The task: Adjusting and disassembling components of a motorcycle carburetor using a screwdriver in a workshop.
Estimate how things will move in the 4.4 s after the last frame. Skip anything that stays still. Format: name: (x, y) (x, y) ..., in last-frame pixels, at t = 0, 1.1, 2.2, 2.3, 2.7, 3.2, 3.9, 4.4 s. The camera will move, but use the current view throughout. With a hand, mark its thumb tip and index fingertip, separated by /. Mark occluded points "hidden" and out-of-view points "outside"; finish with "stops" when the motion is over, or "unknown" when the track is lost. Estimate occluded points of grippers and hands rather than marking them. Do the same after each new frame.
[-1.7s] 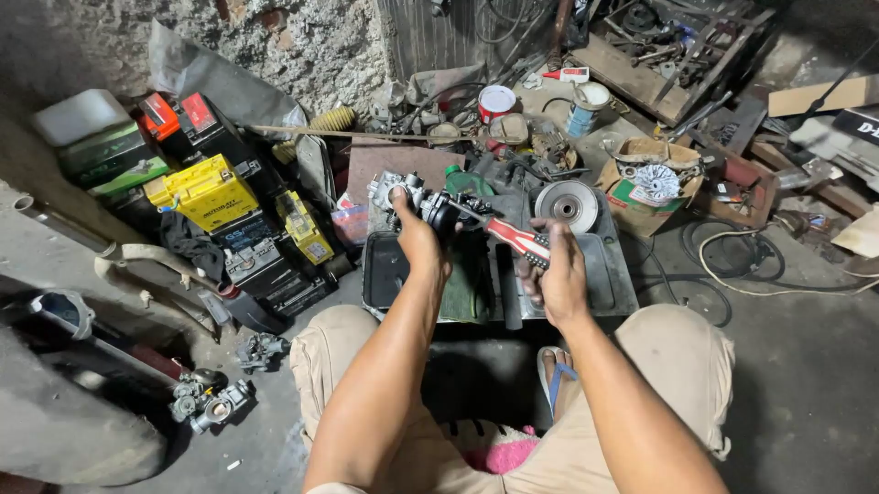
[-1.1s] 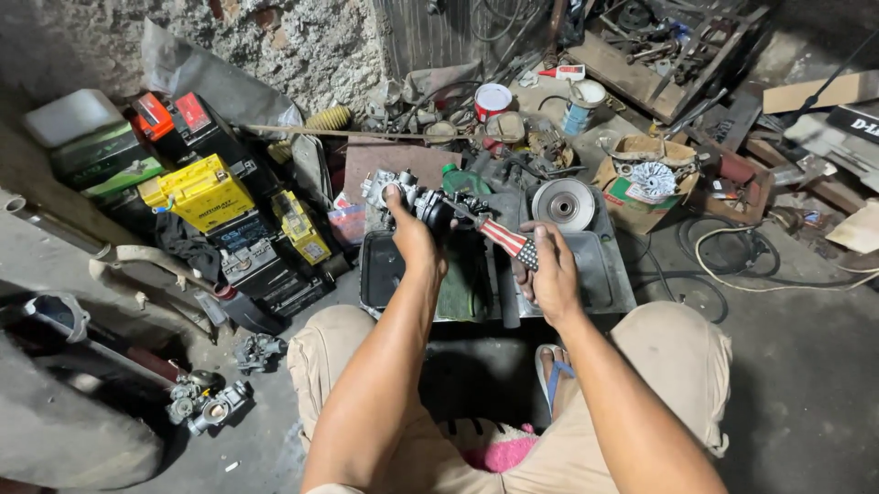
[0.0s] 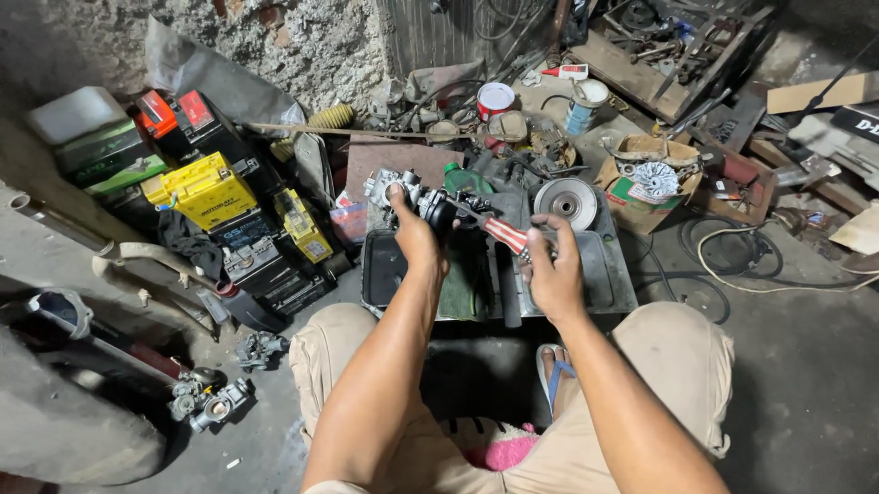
right hand: (537, 233)/(535, 219) (530, 230)/(528, 219) (513, 245)/(542, 208) (538, 234)/(539, 220) (542, 231)/(523, 227) (518, 240)/(527, 221) (534, 235)/(524, 223) (521, 243)/(535, 216)

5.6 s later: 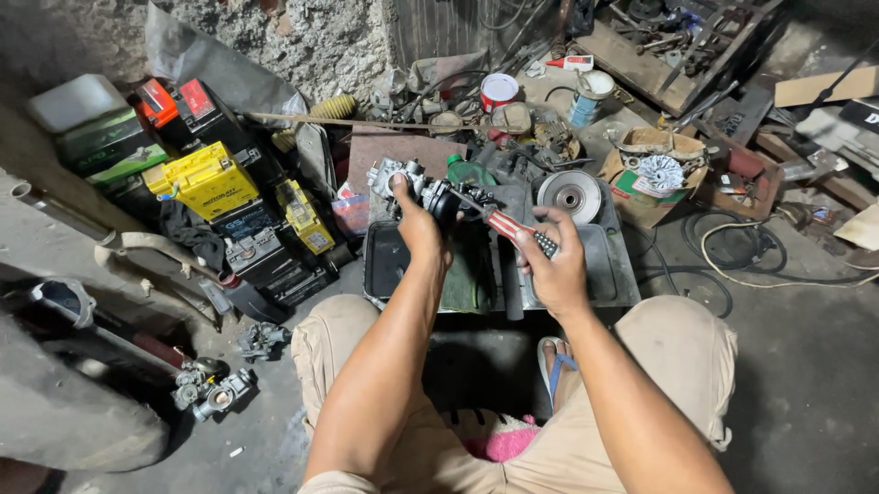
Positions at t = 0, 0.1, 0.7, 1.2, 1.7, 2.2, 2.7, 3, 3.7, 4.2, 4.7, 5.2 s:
right hand: (519, 234)/(535, 212) (536, 228)/(530, 217) (548, 221)/(531, 218) (537, 225)/(530, 214) (523, 231)/(536, 208) (521, 232)/(529, 214) (518, 237)/(539, 207) (517, 237)/(543, 205) (526, 233)/(536, 208) (524, 233)/(536, 209) (519, 236)/(537, 211) (537, 226)/(533, 215)

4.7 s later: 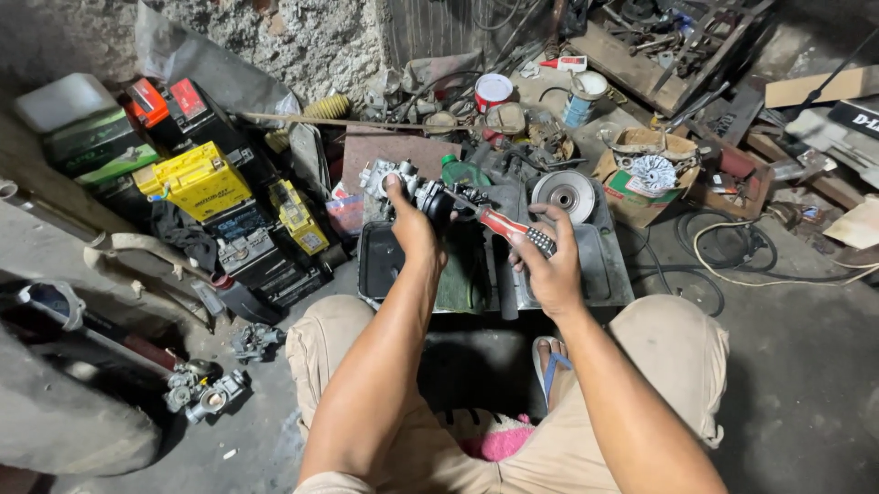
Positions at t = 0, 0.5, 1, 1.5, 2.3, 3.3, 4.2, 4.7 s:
right hand: (515, 235)/(533, 210) (533, 225)/(529, 214) (531, 227)/(527, 220) (512, 237)/(547, 206) (534, 224)/(521, 217) (527, 228)/(539, 205) (543, 219)/(530, 214) (524, 231)/(537, 208)

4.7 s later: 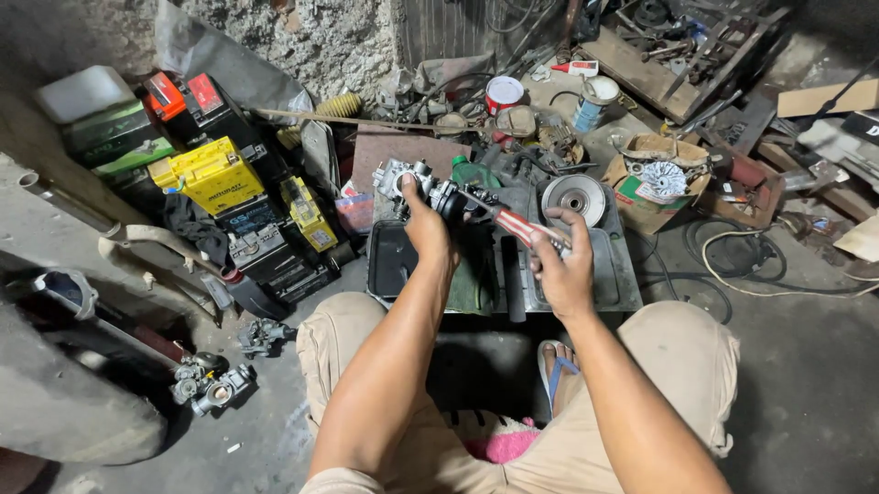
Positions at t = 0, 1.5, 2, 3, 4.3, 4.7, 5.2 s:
silver motorcycle carburetor: (413, 187) (413, 179) (413, 180) (422, 177) (421, 176) (448, 187) (494, 195)
stars-and-stripes handled screwdriver: (516, 224) (511, 230) (520, 219) (502, 178) (515, 191) (572, 219) (572, 233)
black round carburetor top cover: (450, 202) (451, 198) (452, 198) (464, 199) (467, 196) (484, 207) (533, 217)
left hand: (411, 176)/(438, 191) (401, 173)/(433, 193) (400, 168)/(434, 184) (426, 170)/(443, 192) (419, 171)/(451, 186) (443, 173)/(471, 193) (510, 189)/(508, 216)
right hand: (534, 234)/(548, 210) (515, 253)/(521, 228) (526, 237)/(527, 228) (479, 188)/(487, 189) (492, 195)/(497, 196) (552, 232)/(558, 238) (562, 250)/(567, 245)

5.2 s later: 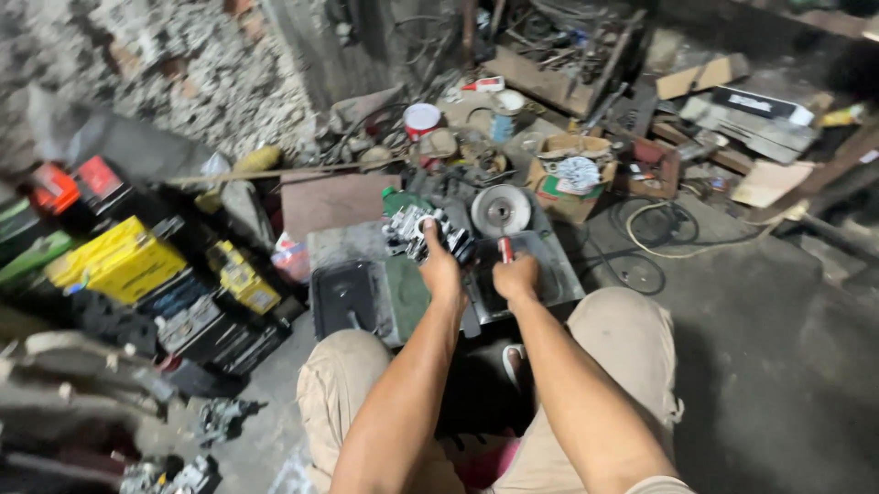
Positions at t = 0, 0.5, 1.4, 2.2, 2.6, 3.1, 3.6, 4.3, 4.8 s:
stars-and-stripes handled screwdriver: (505, 248) (519, 243) (509, 245) (539, 252) (542, 263) (533, 262) (508, 258) (535, 235) (537, 231)
black round carburetor top cover: (460, 246) (487, 253) (502, 264) (533, 277) hidden hidden hidden (508, 275) (508, 275)
metal coil spring: hidden hidden (473, 255) (510, 265) (512, 267) (507, 282) hidden hidden hidden
left hand: (430, 225)/(438, 249) (442, 229)/(462, 255) (445, 217)/(459, 249) (403, 217)/(424, 232) stops
right hand: (500, 266)/(504, 260) (501, 239)/(502, 249) (488, 262)/(497, 253) (518, 264)/(526, 264) (517, 267)/(535, 271) (515, 270)/(525, 275) (500, 273)/(515, 258) (518, 240)/(533, 235) (521, 232)/(534, 231)

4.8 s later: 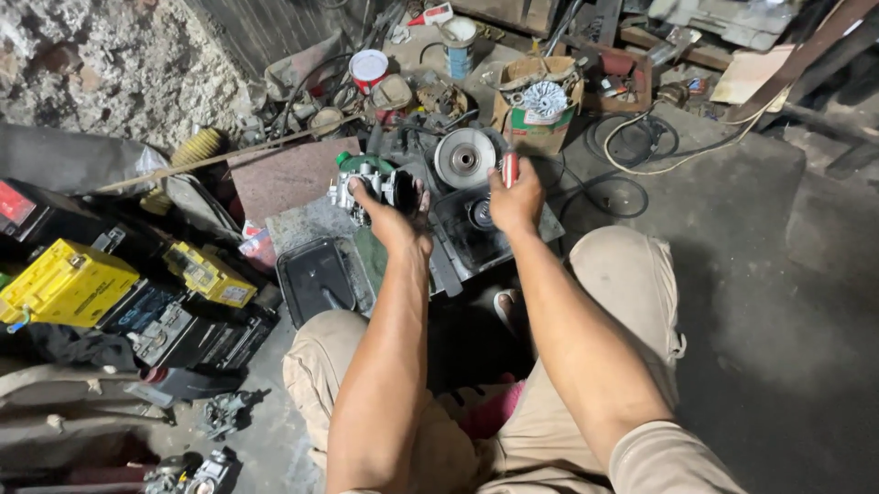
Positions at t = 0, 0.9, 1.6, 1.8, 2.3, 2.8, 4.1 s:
silver motorcycle carburetor: (369, 191) (383, 179) (387, 180) (363, 179) (360, 167) (369, 165) (350, 199)
stars-and-stripes handled screwdriver: (510, 167) (480, 177) (465, 186) (478, 177) (486, 199) (483, 204) (397, 173)
carburetor slide with rubber diaphragm: (404, 192) (424, 181) (439, 192) (442, 186) hidden hidden hidden
left hand: (353, 175)/(387, 184) (368, 163)/(412, 157) (393, 158)/(424, 179) (359, 151)/(388, 167) (353, 149)/(383, 158) (352, 151)/(391, 155) (364, 244)/(314, 185)
right hand: (493, 172)/(507, 168) (455, 174)/(466, 181) (453, 198)/(453, 200) (461, 192)/(460, 194) (473, 215)/(479, 219) (472, 213)/(483, 212) (365, 206)/(376, 184)

